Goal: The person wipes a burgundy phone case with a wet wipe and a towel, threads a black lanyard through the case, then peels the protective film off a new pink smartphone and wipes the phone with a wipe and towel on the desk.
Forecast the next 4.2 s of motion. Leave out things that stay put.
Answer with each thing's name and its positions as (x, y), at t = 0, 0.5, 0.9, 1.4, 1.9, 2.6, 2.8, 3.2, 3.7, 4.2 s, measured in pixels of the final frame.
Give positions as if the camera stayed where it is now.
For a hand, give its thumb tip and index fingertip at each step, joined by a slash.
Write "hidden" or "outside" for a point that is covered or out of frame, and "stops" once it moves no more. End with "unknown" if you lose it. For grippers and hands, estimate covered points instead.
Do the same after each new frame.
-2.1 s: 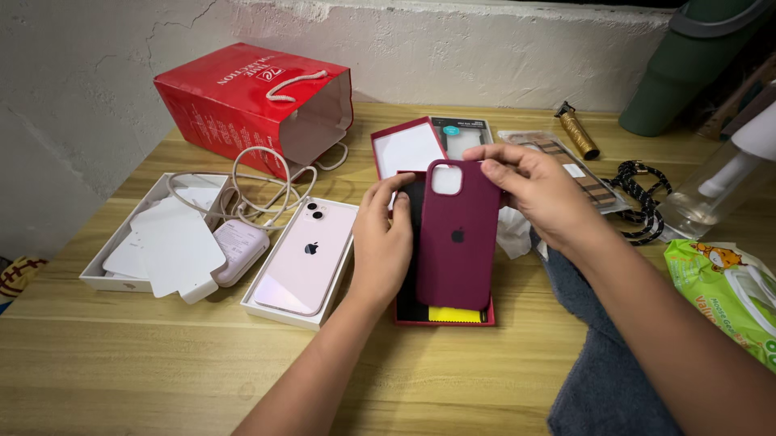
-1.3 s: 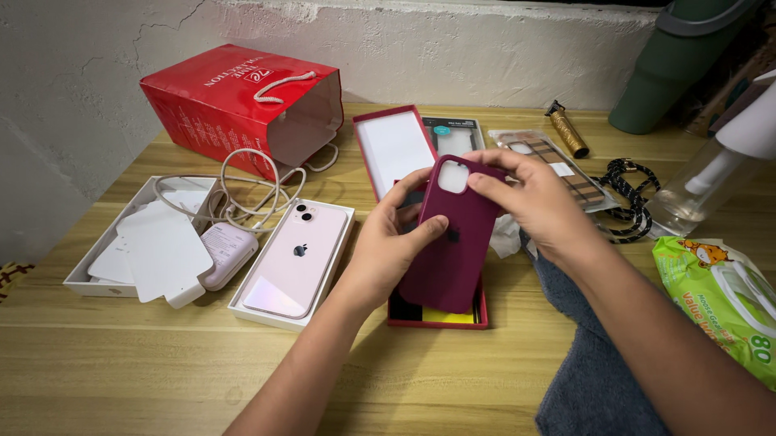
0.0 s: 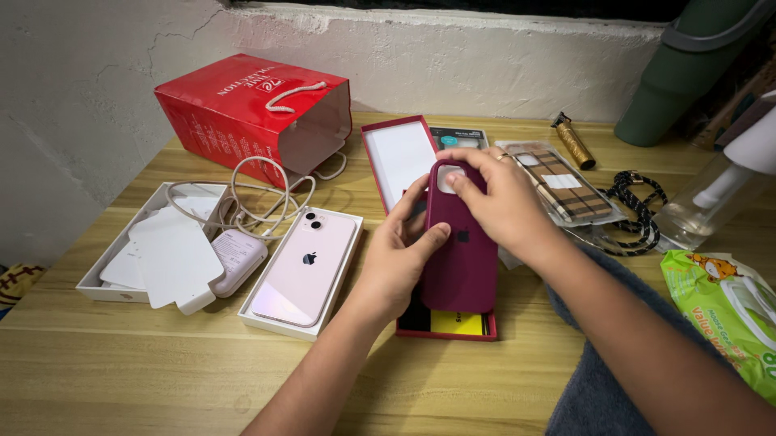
burgundy phone case: (462, 237) (464, 237) (433, 205) (434, 208) (429, 206) (420, 209) (422, 208) (453, 191) (493, 170) (494, 168)
white foam insert: (447, 179) (442, 176) (403, 158) (400, 166) (390, 166) (389, 230) (390, 234) (390, 216) (429, 249) (445, 263)
left hand: (448, 230)/(431, 174) (447, 229)/(438, 182) (415, 202)/(397, 165) (383, 193)/(395, 166) (374, 190)/(384, 168) (366, 192)/(356, 177) (363, 193)/(352, 173) (354, 191)/(335, 172) (409, 216)/(397, 189) (416, 228)/(419, 194)
right hand: (451, 179)/(445, 157) (442, 181)/(440, 163) (411, 265)/(453, 180) (419, 268)/(454, 188) (420, 266)/(447, 188) (417, 272)/(439, 190) (422, 270)/(441, 191) (445, 242)/(465, 182) (487, 207)/(507, 168) (488, 206)/(504, 171)

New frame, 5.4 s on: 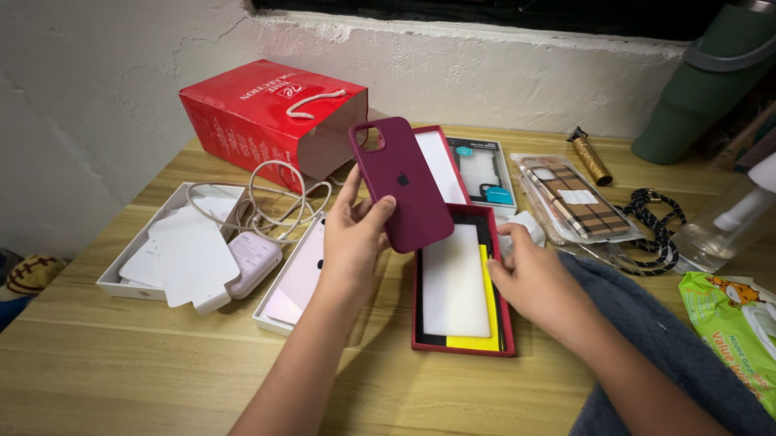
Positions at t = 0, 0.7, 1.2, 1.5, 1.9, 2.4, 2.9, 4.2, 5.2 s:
burgundy phone case: (401, 183) (375, 177) (382, 182) (387, 189) (390, 196) (391, 187) (401, 174) (473, 249) (458, 260)
red box base with black lining: (461, 279) (427, 213) (418, 194) (433, 195) (453, 196) (439, 189) (453, 192) (462, 180) (462, 180)
left hand: (391, 200)/(364, 161) (366, 193)/(340, 159) (371, 196)/(349, 162) (377, 203)/(353, 170) (381, 208)/(357, 174) (377, 189)/(363, 169) (390, 174)/(375, 155) (453, 242)/(448, 217) (446, 254)/(418, 217)
right hand: (489, 263)/(500, 229) (457, 203)/(465, 203) (442, 179)/(440, 200) (454, 190)/(459, 199) (480, 187)/(484, 192) (440, 219)/(441, 212) (456, 235)/(458, 221) (553, 218)/(546, 211) (520, 241)/(514, 221)

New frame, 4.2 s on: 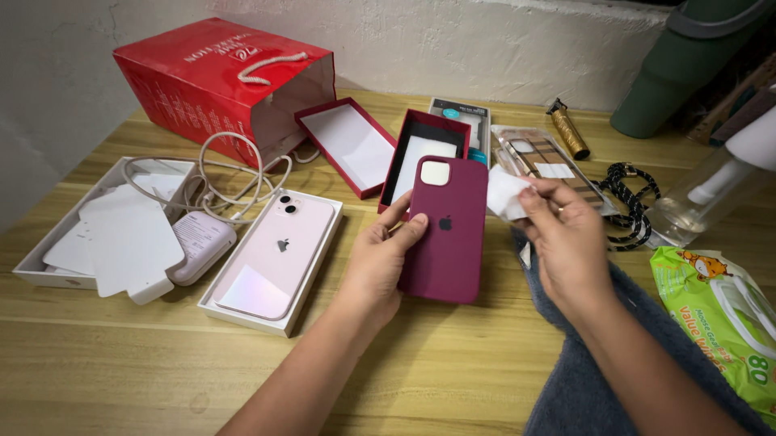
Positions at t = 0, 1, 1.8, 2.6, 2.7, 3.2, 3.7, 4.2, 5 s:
burgundy phone case: (445, 226) (432, 239) (445, 254) stops
crumpled white wet wipe: (508, 194) (494, 221) (639, 215) (669, 196) (665, 193) (548, 174) (451, 158) (416, 194) (428, 189)
white and clear spray bottle: (727, 173) (727, 173) (727, 173) outside (771, 162) (675, 208) (551, 227) (526, 258) (526, 247)
left hand: (424, 219)/(420, 192) (417, 232)/(388, 193) (534, 184)/(525, 172) (554, 167)/(542, 161) (549, 162)/(538, 157) (459, 155)/(453, 142) (426, 156)/(427, 151) (391, 179)/(391, 163) (404, 167)/(405, 156)
right hand: (529, 193)/(523, 185) (494, 217)/(489, 196) (607, 210)/(635, 186) (641, 201)/(741, 140) (615, 210)/(675, 154) (526, 241)/(516, 144) (491, 243)/(467, 170) (482, 258)/(483, 210) (492, 257)/(489, 198)

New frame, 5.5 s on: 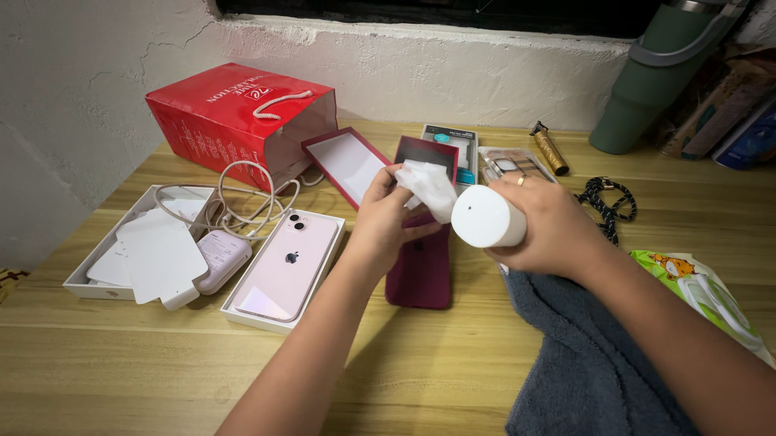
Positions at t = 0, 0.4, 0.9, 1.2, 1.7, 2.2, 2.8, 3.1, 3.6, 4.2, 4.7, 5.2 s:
burgundy phone case: (421, 257) (421, 257) (421, 257) (421, 257) (421, 257) (421, 257) (424, 252) (419, 249) (415, 250) (410, 236) (409, 223) (409, 222)
crumpled white wet wipe: (428, 188) (469, 164) (503, 172) (508, 181) (491, 190) (466, 203) (480, 208) (453, 195) (432, 209) (426, 276) (480, 188) (445, 182)
white and clear spray bottle: (501, 222) (550, 196) (659, 189) (658, 180) (589, 162) (578, 148) stops
left hand: (416, 182)/(415, 172) (455, 159)/(453, 151) (488, 164)/(487, 157) (492, 173)/(491, 165) (474, 182)/(473, 173) (451, 191)/(448, 184) (405, 222)/(401, 202) (414, 247)/(377, 213) (409, 248)/(393, 228) (393, 231)/(383, 213) (397, 223)/(399, 200) (396, 223)/(391, 202)
right hand: (487, 252)/(484, 194) (518, 217)/(538, 156) (633, 174)/(691, 152) (609, 189)/(671, 176) (535, 216)/(594, 183) (518, 221)/(571, 189) (485, 207)/(490, 199) (463, 197)/(467, 188) (448, 222)/(429, 204) (466, 304)/(426, 279) (493, 193)/(487, 166) (458, 198)/(444, 166)

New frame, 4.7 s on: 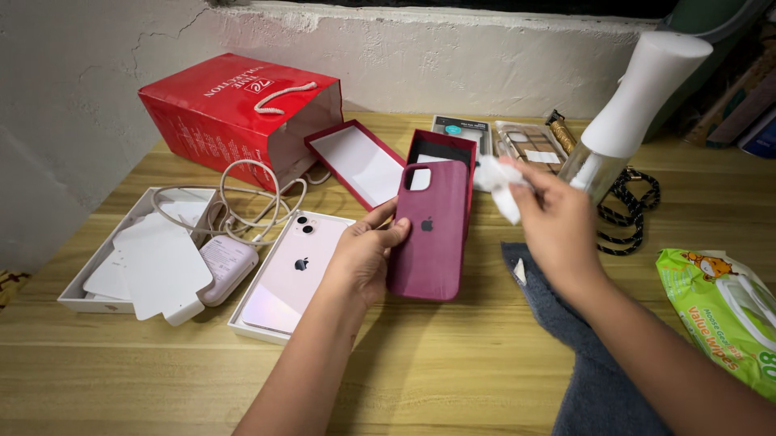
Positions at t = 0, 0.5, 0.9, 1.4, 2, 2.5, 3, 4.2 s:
burgundy phone case: (428, 228) (429, 227) (407, 216) (402, 208) (436, 229) (404, 213) (421, 214) (421, 212)
crumpled white wet wipe: (498, 184) (462, 178) (447, 230) (472, 272) (438, 166) (415, 262) (437, 151) (453, 159)
left hand: (409, 223)/(410, 198) (408, 222)/(401, 200) (386, 216)/(370, 197) (383, 208)/(362, 185) (423, 217)/(419, 188) (387, 203)/(382, 179) (403, 206)/(402, 177) (397, 202)/(403, 176)
right hand: (513, 189)/(506, 159) (475, 196)/(461, 161) (466, 249)/(447, 217) (477, 261)/(459, 241) (469, 194)/(440, 168) (439, 293)/(413, 279) (477, 173)/(442, 148) (486, 175)/(456, 149)

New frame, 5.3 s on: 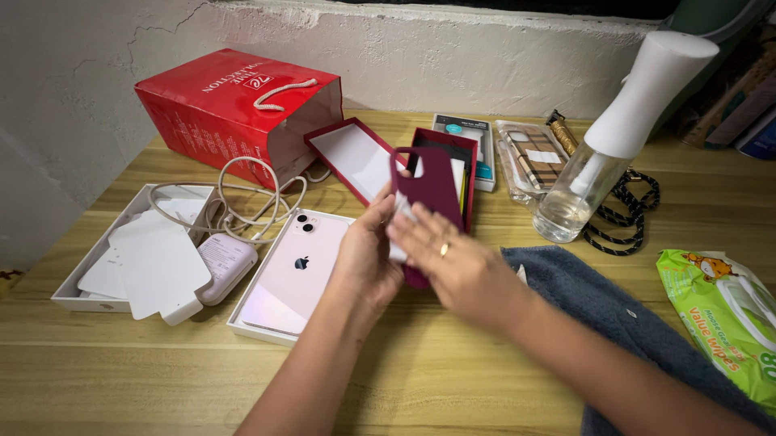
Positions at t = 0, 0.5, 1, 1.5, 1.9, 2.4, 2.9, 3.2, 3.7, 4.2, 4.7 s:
burgundy phone case: (429, 200) (425, 220) (414, 212) (438, 229) (428, 244) (432, 257) (421, 277) (435, 264) (436, 252) (425, 256) (429, 251)
crumpled white wet wipe: (401, 228) (401, 202) (415, 264) (457, 160) (483, 185) (444, 183) (413, 224) (447, 215) (462, 177) (435, 188) (459, 200)
left hand: (388, 195)/(402, 176) (368, 183)/(415, 188) (389, 198)/(393, 177) (418, 209)/(426, 181) (420, 219)/(425, 185) (430, 232)/(438, 196) (435, 233)/(407, 205) (444, 238)/(411, 208) (438, 226)/(421, 193) (424, 219)/(422, 183) (425, 225)/(428, 191)
right hand: (423, 258)/(395, 228) (416, 222)/(390, 194) (457, 277)/(409, 263) (482, 177)/(450, 143) (480, 179)/(466, 173) (458, 184)/(450, 174) (440, 222)/(411, 211) (480, 210)/(444, 205) (473, 193)/(467, 163) (456, 229)/(423, 197) (508, 216)/(466, 202)

